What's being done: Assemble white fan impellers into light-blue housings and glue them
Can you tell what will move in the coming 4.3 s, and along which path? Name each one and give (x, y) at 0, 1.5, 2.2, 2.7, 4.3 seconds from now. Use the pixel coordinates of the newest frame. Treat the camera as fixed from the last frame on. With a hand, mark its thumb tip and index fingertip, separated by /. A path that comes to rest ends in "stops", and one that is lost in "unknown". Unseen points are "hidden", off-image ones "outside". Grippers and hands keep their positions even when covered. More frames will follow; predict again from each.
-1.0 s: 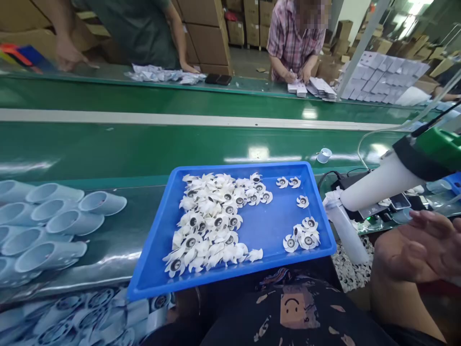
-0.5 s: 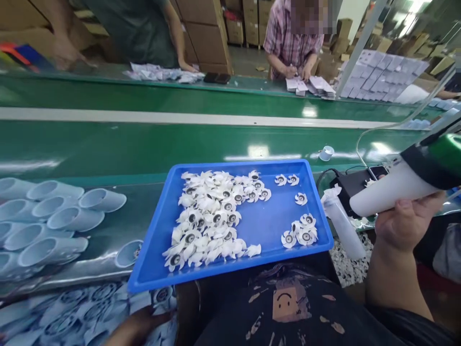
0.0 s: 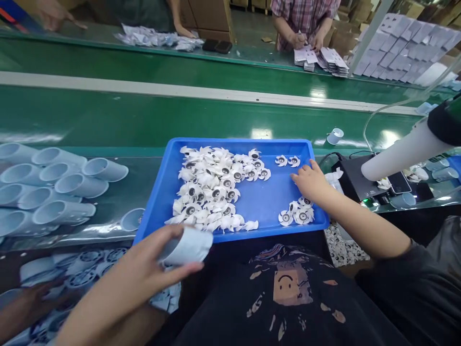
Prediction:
light-blue fan housing: hidden (259, 219) (265, 248) (263, 214) (275, 214)
right hand: (299, 181)/(293, 182) (264, 218)/(257, 211) (257, 235)/(260, 239) (260, 221)/(261, 221) unknown

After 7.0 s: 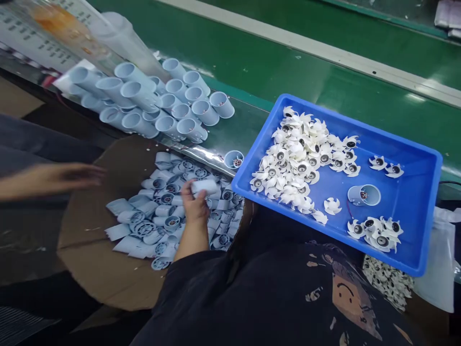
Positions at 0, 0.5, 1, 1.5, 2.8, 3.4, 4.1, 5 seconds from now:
light-blue fan housing: (205, 188) (319, 225) (404, 272) (417, 288) (317, 193) (321, 197) (352, 237) (359, 225)
left hand: (205, 181)/(201, 176) (309, 256)/(325, 204) (413, 314)/(441, 263) (451, 324)/(429, 284) (335, 209)/(324, 182) (336, 218)/(327, 185) (364, 241)/(374, 225) (351, 224)/(366, 214)

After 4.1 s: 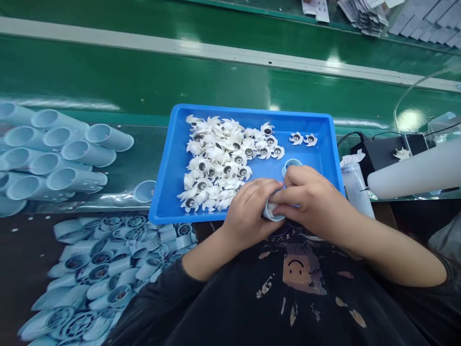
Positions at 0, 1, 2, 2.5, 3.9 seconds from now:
light-blue fan housing: (272, 209) (289, 195) (290, 189) (213, 160) hidden
left hand: (285, 206)/(284, 190) (283, 197)/(290, 183) (269, 161)/(298, 163) (220, 172)/(180, 141) (35, 114)/(11, 136)
right hand: (272, 207)/(273, 207) (287, 191)/(288, 199) unknown

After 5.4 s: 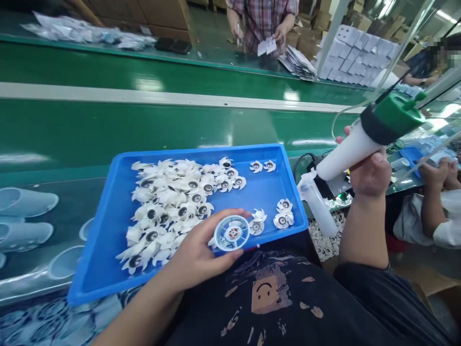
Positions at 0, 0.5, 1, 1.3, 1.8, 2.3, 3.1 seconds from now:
white glue dispenser with green cap: (358, 145) (337, 167) (336, 173) (336, 170) (335, 162) (347, 171) (347, 171)
light-blue fan housing: (230, 234) (277, 240) (280, 240) (278, 238) (275, 242) (200, 213) (213, 215)
white fan impeller: hidden hidden hidden hidden hidden (258, 215) (252, 207)
left hand: (238, 246)/(244, 215) (291, 244)/(285, 225) (295, 241)/(287, 230) (293, 240)/(286, 229) (287, 258)/(286, 219) (223, 216)/(205, 198) (231, 221)/(221, 200)
right hand: (372, 159)/(365, 123) (392, 160)/(307, 164) (355, 156)/(297, 131) (394, 146)/(290, 147) (368, 124)/(303, 128) (258, 214)/(255, 207) (255, 212)/(249, 206)

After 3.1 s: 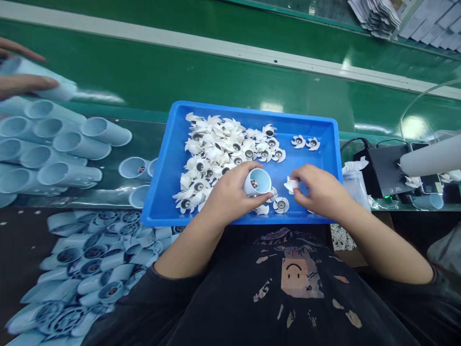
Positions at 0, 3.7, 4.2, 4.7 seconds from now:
white glue dispenser with green cap: (434, 158) hidden (437, 149) (428, 180)
light-blue fan housing: (257, 183) (298, 110) stops
light-blue fan housing: (135, 168) (325, 223) (317, 222) (248, 178)
left hand: (271, 193)/(265, 170) (343, 227)/(339, 210) (324, 233)/(330, 203) (258, 186)/(247, 161)

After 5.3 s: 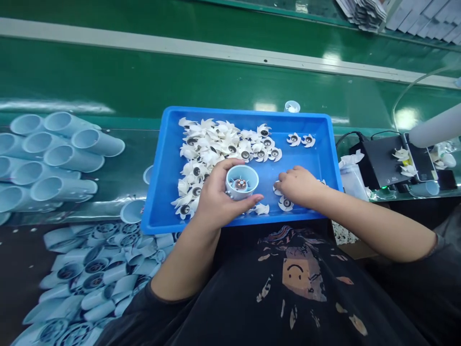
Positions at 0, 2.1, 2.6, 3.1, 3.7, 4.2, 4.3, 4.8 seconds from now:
white glue dispenser with green cap: (438, 128) hidden hidden (411, 176) (444, 161) (435, 165) (435, 166) (425, 165)
light-blue fan housing: (241, 183) hidden (257, 105) stops
light-blue fan housing: (133, 211) (133, 211) (133, 211) (170, 203) (321, 220) stops
left hand: (261, 194)/(244, 163) (261, 108)/(248, 83) (133, 211)/(97, 196) (208, 210)/(163, 178) (344, 227)/(331, 214) stops

